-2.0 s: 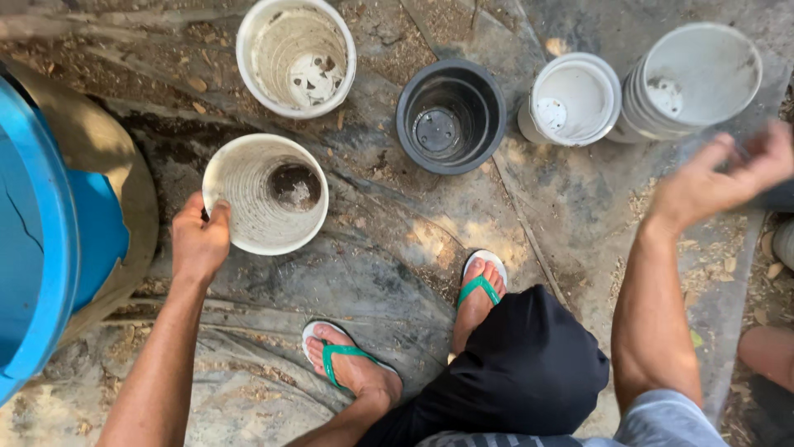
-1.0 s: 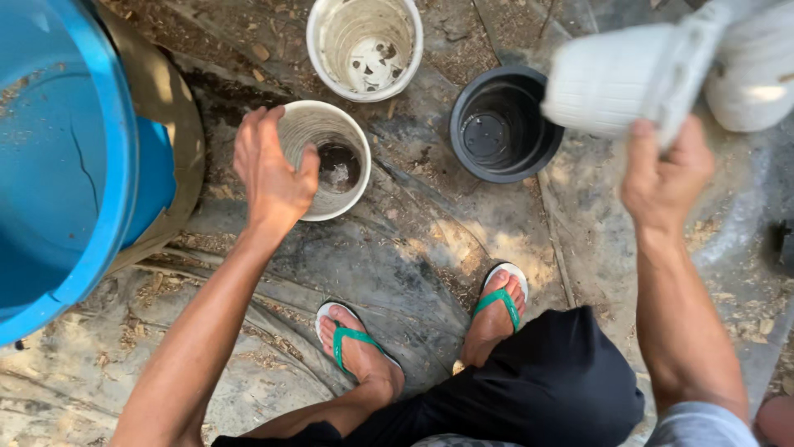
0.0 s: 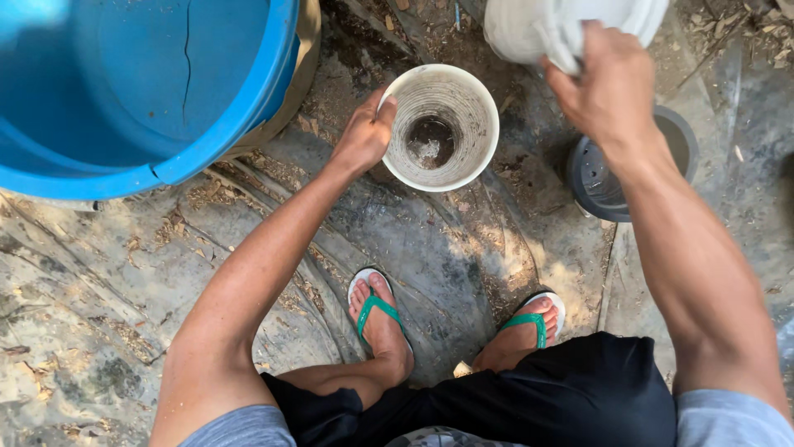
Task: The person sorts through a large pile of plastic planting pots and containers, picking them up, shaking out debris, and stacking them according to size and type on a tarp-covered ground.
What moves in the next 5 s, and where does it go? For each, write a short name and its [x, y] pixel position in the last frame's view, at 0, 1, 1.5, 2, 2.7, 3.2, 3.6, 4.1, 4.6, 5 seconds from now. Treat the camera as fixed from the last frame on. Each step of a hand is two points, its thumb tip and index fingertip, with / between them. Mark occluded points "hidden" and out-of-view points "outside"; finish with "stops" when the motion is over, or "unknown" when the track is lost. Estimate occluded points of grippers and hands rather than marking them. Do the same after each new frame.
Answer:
tall stack of cream pots: [438, 128] [598, 24] [780, 320] [760, 323] [768, 305] [745, 297] [769, 310] [765, 304] [781, 308] [781, 308]
small white ribbed pot: [589, 22] [655, 109] [655, 109] [655, 109] [655, 109] [655, 109] [655, 109] [555, 94] [560, 70] [616, 109]
dirty white round pot: [521, 31] [732, 170] [732, 170] [732, 170] [732, 170] [732, 170] [732, 170] [566, 150] [594, 135] [667, 165]
round black pot: [627, 168] [627, 168] [627, 168] [627, 168] [627, 168] [627, 168] [627, 168] [627, 168] [711, 192] outside
left hand: [392, 96]/[394, 84] [607, 30]/outside [789, 283]/outside [760, 297]/[772, 276] outside outside/[793, 290] outside [530, 100]/[506, 68] [547, 83]/[539, 61] [623, 114]/[610, 94]
right hand: [557, 69]/[577, 58] [707, 182]/[735, 163] outside outside outside outside outside outside [723, 214]/[735, 201] outside

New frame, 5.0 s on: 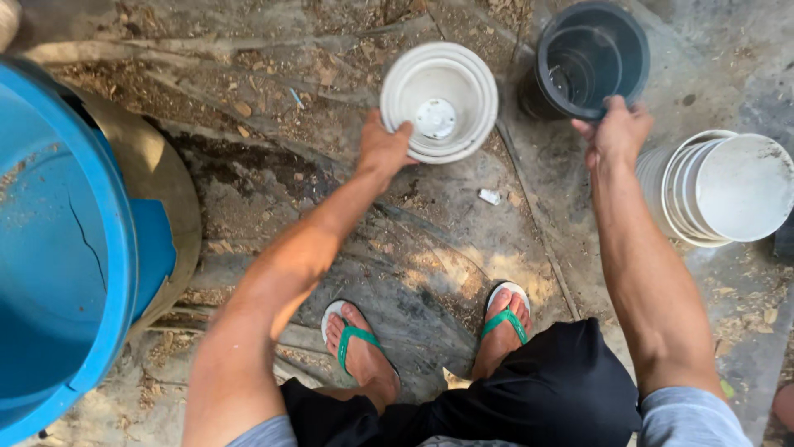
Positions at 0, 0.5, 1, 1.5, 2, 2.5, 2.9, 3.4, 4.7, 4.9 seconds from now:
small white ribbed pot: [438, 102] [467, 114] [471, 108] stops
round black pot: [589, 62] outside stops
left hand: [410, 123]/[397, 111] [441, 144]/[399, 126] unknown
right hand: [614, 95]/[610, 92] [623, 121]/[622, 125] [530, 287]/[489, 212] unknown

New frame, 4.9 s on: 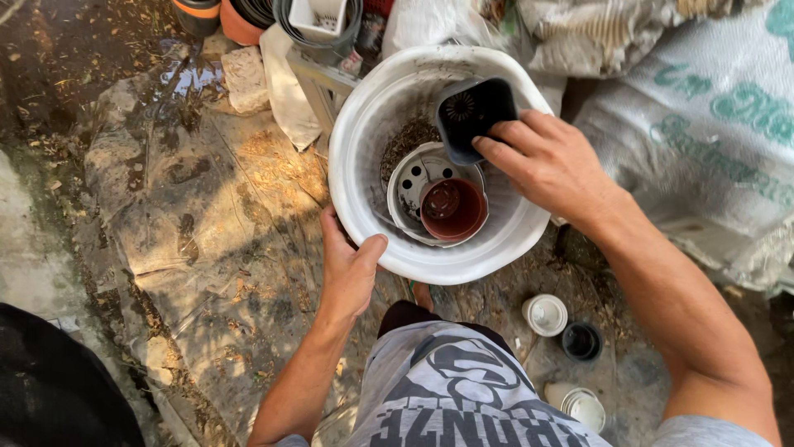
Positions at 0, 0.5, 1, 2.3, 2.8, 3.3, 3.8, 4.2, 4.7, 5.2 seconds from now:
large white scalloped pot: [440, 164] [513, 271] [591, 354] [616, 375] [633, 380] [586, 360] [546, 300] [532, 279] stops
large black scalloped pot: hidden hidden [529, 295] [590, 317] [606, 327] [568, 316] hidden hidden hidden hidden
small black square pot: [476, 119] [576, 257] [628, 341] [634, 349] [643, 355] [589, 344] [544, 298] [528, 278] stops
small terracotta plastic pot: [453, 209] [515, 313] [567, 381] [620, 387] [666, 396] [613, 378] [564, 312] [542, 265] [550, 272] [550, 272]
broken white pot nested in orange pot: [424, 184] [494, 285] [565, 352] [591, 363] [607, 370] [573, 360] [573, 356] [582, 362] [548, 355] [555, 351]
left hand: [379, 240]/[353, 204] [449, 322]/[430, 280] [537, 382]/[518, 336] [574, 367]/[577, 331] [591, 377]/[593, 342] [553, 352]/[556, 324] [520, 298]/[519, 280] [508, 272]/[507, 261] [537, 283]/[549, 269] [551, 359]/[553, 356]
right hand: [505, 162]/[480, 140] [570, 293]/[575, 270] [595, 391]/[610, 376] [642, 402]/[629, 393] [626, 394]/[641, 390] [603, 364]/[605, 353] [607, 369]/[607, 369] [600, 373]/[600, 371] [570, 366]/[571, 369] [570, 373]/[570, 373]

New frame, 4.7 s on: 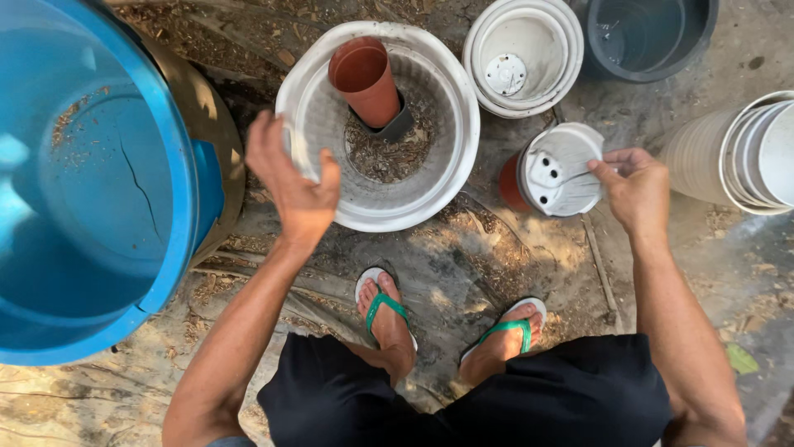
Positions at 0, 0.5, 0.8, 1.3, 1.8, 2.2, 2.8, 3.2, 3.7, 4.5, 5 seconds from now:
small black square pot: [391, 122] [391, 122] [391, 122] [391, 122] [391, 122] [391, 122] [388, 117] [391, 129] [411, 139] [387, 118] [378, 133]
small terracotta plastic pot: [365, 81] [365, 81] [365, 81] [365, 81] [365, 81] [365, 81] [360, 72] [390, 100] [451, 165] [497, 101] [445, 136]
broken white pot nested in orange pot: [553, 171] [569, 152] stops
left hand: [328, 153]/[283, 115] [509, 251]/[512, 234] [502, 248]/[504, 234] [508, 251]/[509, 237] [434, 160]/[437, 146] [411, 136]/[401, 110] [399, 122]/[346, 69] [409, 151]/[373, 95] [436, 194]/[420, 135] [400, 172]/[350, 97] [350, 132]/[379, 129]
right hand: [595, 162]/[606, 161] [611, 170]/[614, 168] [695, 202]/[696, 195] outside [792, 375]/outside [671, 239]/[692, 226] [515, 223]/[515, 209] [498, 221]/[495, 206] [475, 168]/[470, 143] [503, 140]/[514, 108] [477, 140]/[471, 123]

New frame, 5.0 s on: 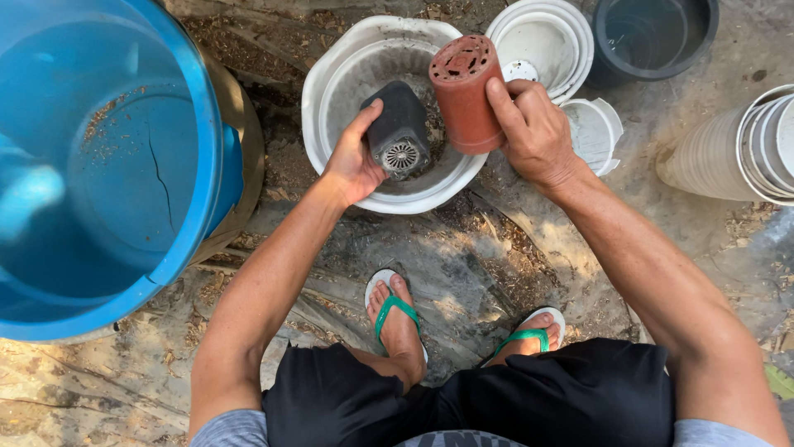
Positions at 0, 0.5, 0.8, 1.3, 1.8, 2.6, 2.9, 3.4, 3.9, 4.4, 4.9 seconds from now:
large white scalloped pot: [395, 114] [395, 114] [395, 114] [395, 114] [395, 114] [385, 129] [395, 132] [394, 125] [406, 104] [386, 82] [409, 78]
small black square pot: [397, 129] [415, 120] [425, 132] [457, 129] hidden hidden hidden hidden hidden hidden hidden
small terracotta plastic pot: [469, 94] [473, 105] [465, 125] [481, 128] [713, 43] [649, 27] stops
left hand: [377, 103]/[401, 112] [418, 155]/[391, 76] [423, 167]/[422, 97] [442, 162]/[452, 97] [400, 134]/[374, 75] [304, 131]/[296, 116] [308, 131]/[295, 128] [303, 122]/[296, 120] [286, 99]/[280, 116] [266, 93]/[256, 102] [269, 92]/[266, 94]
right hand: [496, 113]/[494, 79] [498, 100]/[487, 106] [482, 120]/[472, 109] [505, 128]/[487, 99] [727, 49]/[724, 35] [485, 127]/[491, 105] [468, 145]/[479, 132] [475, 133]/[469, 124] [510, 99]/[514, 106] [470, 172]/[488, 91] [484, 162]/[468, 159]

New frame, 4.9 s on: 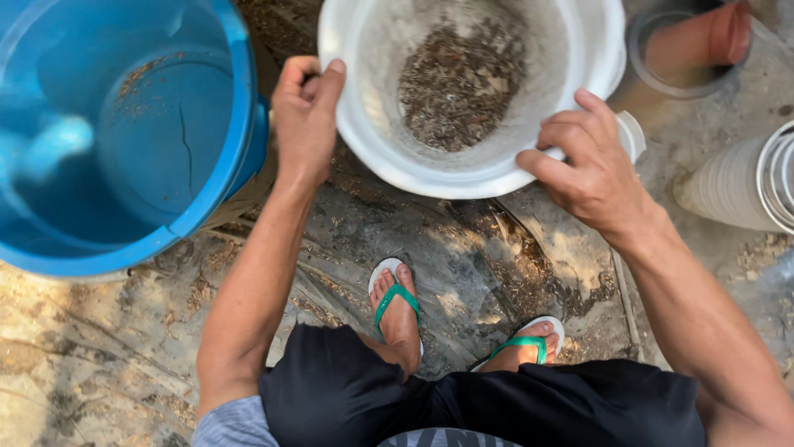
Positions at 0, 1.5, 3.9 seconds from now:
large white scalloped pot: [469, 75] [38, 120] hidden
left hand: [338, 67]/[334, 69] outside/[18, 145] [447, 155]/[444, 140]
right hand: [537, 166]/[524, 160] [517, 148]/[522, 131] outside

